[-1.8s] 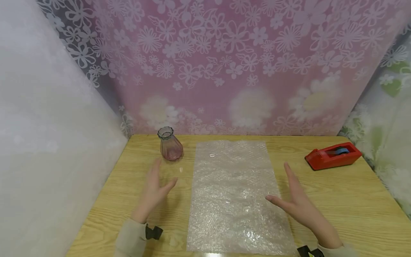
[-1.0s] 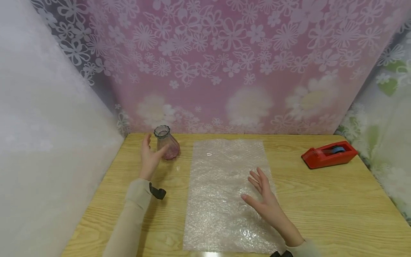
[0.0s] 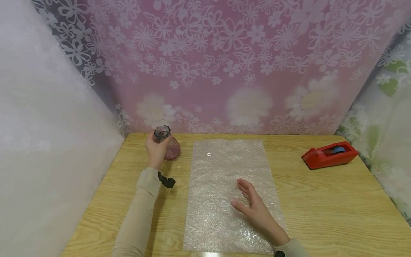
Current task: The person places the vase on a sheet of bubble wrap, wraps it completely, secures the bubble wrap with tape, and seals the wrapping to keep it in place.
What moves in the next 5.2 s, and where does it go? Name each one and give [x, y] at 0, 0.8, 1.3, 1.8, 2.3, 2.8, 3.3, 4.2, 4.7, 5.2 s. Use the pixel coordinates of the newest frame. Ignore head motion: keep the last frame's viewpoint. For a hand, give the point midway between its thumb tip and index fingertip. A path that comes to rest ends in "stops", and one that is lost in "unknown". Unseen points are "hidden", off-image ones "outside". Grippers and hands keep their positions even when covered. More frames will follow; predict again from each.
pink and blue glass vase: [168, 143] [173, 141] [183, 147] [205, 164] [224, 186] [232, 192] [232, 195] [236, 217] stops
left hand: [170, 131] [178, 129] [191, 136] [213, 153] [232, 172] [235, 179] [228, 185] [222, 219] [223, 222] [221, 223]
right hand: [239, 190] [240, 190] [239, 190] [240, 190] [239, 192] [243, 193] [247, 193] [250, 214] [250, 219] [247, 219]

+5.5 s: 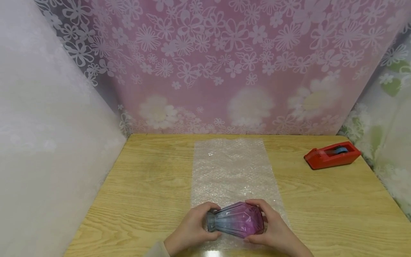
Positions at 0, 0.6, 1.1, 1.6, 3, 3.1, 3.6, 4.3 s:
pink and blue glass vase: [237, 219] [238, 218] [237, 218] [238, 218] [237, 214] stops
left hand: [225, 222] [254, 237] [254, 228] [253, 227] [248, 218] [248, 219] [252, 218] [251, 215]

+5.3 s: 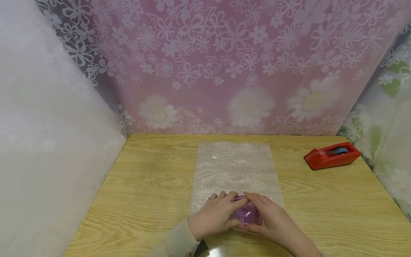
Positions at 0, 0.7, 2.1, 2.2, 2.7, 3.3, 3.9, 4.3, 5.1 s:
pink and blue glass vase: [237, 210] [237, 208] [235, 205] [236, 204] [236, 202] [235, 200] stops
left hand: [253, 212] [246, 208] [246, 221] [246, 220] [246, 206] [248, 205] [248, 201] [247, 200] [245, 196]
right hand: [247, 210] [246, 205] [248, 199] [248, 198] [247, 194] [247, 191] [249, 188] [246, 192] [250, 198]

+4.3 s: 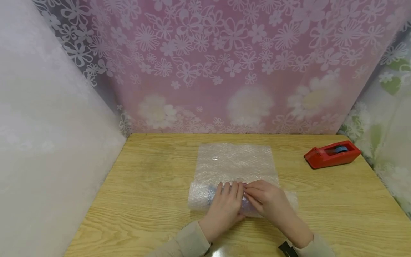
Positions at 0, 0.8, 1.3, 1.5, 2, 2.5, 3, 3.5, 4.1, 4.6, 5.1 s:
right hand: [245, 191] [249, 198] [251, 198] [252, 197] [250, 200] [250, 200] [250, 198] [249, 199] [247, 197] stops

